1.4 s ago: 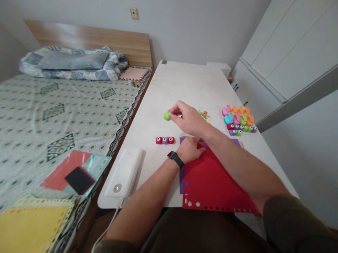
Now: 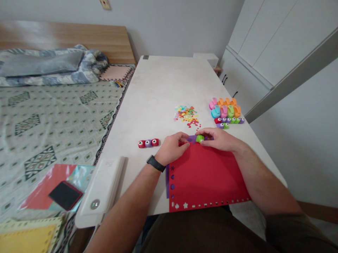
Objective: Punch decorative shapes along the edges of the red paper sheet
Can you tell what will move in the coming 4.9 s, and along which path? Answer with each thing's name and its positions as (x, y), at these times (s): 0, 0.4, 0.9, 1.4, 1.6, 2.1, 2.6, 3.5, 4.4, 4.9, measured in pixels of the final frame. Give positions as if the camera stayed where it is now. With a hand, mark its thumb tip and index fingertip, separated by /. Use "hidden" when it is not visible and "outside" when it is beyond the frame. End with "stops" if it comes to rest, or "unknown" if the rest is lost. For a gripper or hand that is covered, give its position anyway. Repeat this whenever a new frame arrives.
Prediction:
right hand: (202, 143)/(195, 135) (202, 143)/(194, 135) (201, 142)/(194, 134) (200, 141)/(194, 134) (199, 140)/(194, 134) (201, 145)/(194, 137) (201, 148)/(194, 140) (201, 148)/(195, 142) stops

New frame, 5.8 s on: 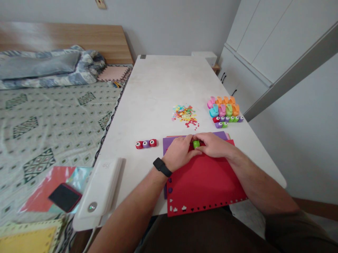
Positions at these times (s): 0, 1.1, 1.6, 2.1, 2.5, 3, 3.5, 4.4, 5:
small green craft punch: (196, 144) (196, 145) (198, 137) (199, 130) (200, 130) (200, 125) (202, 123) (205, 120) (231, 121)
left hand: (202, 152)/(197, 142) (201, 155)/(195, 140) (195, 152)/(192, 139) (192, 150)/(191, 140) stops
right hand: (199, 149)/(194, 146) (197, 150)/(192, 145) (198, 142)/(194, 136) (201, 128)/(198, 133) (203, 124)/(197, 130) (201, 122)/(198, 125) (205, 119)/(201, 124) (208, 119)/(205, 116) (231, 122)/(232, 118)

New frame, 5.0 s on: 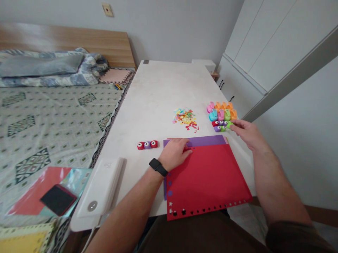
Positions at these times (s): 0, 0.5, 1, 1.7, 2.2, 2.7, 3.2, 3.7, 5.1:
small red craft punch: (140, 145) (140, 145) (140, 145) (140, 145) (140, 145) (140, 145) (141, 146) (136, 136) (198, 143)
right hand: (230, 126)/(230, 122) (227, 129)/(227, 126) (229, 129)/(229, 127) (229, 127)/(230, 125) (229, 127)/(230, 125) (186, 131)/(185, 125) (137, 150)/(142, 145) (137, 136)/(139, 134) (200, 146)/(197, 141)

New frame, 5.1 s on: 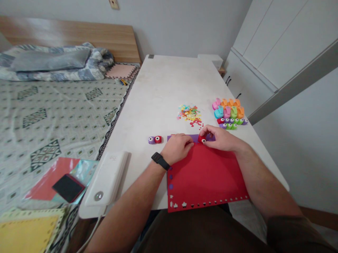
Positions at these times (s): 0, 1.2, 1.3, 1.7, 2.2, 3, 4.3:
right hand: (205, 143)/(201, 137) (205, 143)/(201, 139) (205, 144)/(201, 139) (204, 143)/(201, 138) (204, 147)/(200, 141) (202, 147)/(196, 140) (201, 147)/(198, 143)

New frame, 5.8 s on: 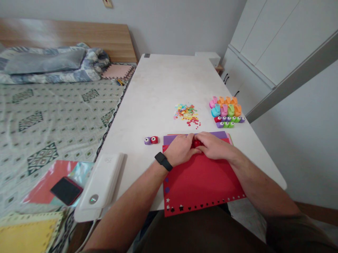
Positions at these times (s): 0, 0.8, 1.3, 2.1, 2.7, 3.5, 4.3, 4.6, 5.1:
small red craft punch: (196, 143) (197, 143) (198, 140) (200, 129) (200, 125) (199, 124) (233, 114) (242, 122) (238, 124)
left hand: (202, 151)/(196, 142) (202, 151)/(196, 142) (197, 151)/(193, 137) (193, 147)/(191, 141) stops
right hand: (198, 148)/(197, 146) (197, 148)/(196, 146) (197, 146)/(194, 140) (202, 124)/(198, 129) (199, 125)/(197, 124) (197, 124)/(196, 124) (231, 116)/(235, 110) (240, 124)/(240, 119) (236, 126)/(236, 121)

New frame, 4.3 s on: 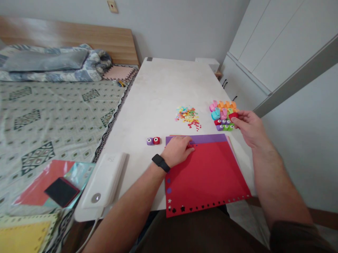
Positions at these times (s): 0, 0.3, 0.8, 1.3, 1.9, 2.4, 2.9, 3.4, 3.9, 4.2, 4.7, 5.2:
small red craft punch: (233, 117) (241, 126) (237, 127) (235, 128) stops
small purple craft punch: (150, 141) (150, 141) (150, 141) (150, 141) (150, 141) (150, 142) (152, 130) (201, 136) (201, 140) (201, 141) stops
right hand: (231, 119)/(235, 114) (239, 127)/(239, 123) (236, 129)/(235, 125) (236, 128)/(236, 125) (199, 124)/(198, 118) (149, 144)/(151, 140) (154, 131)/(153, 129) (203, 140)/(199, 133) (202, 143)/(197, 137) (203, 144)/(197, 138) stops

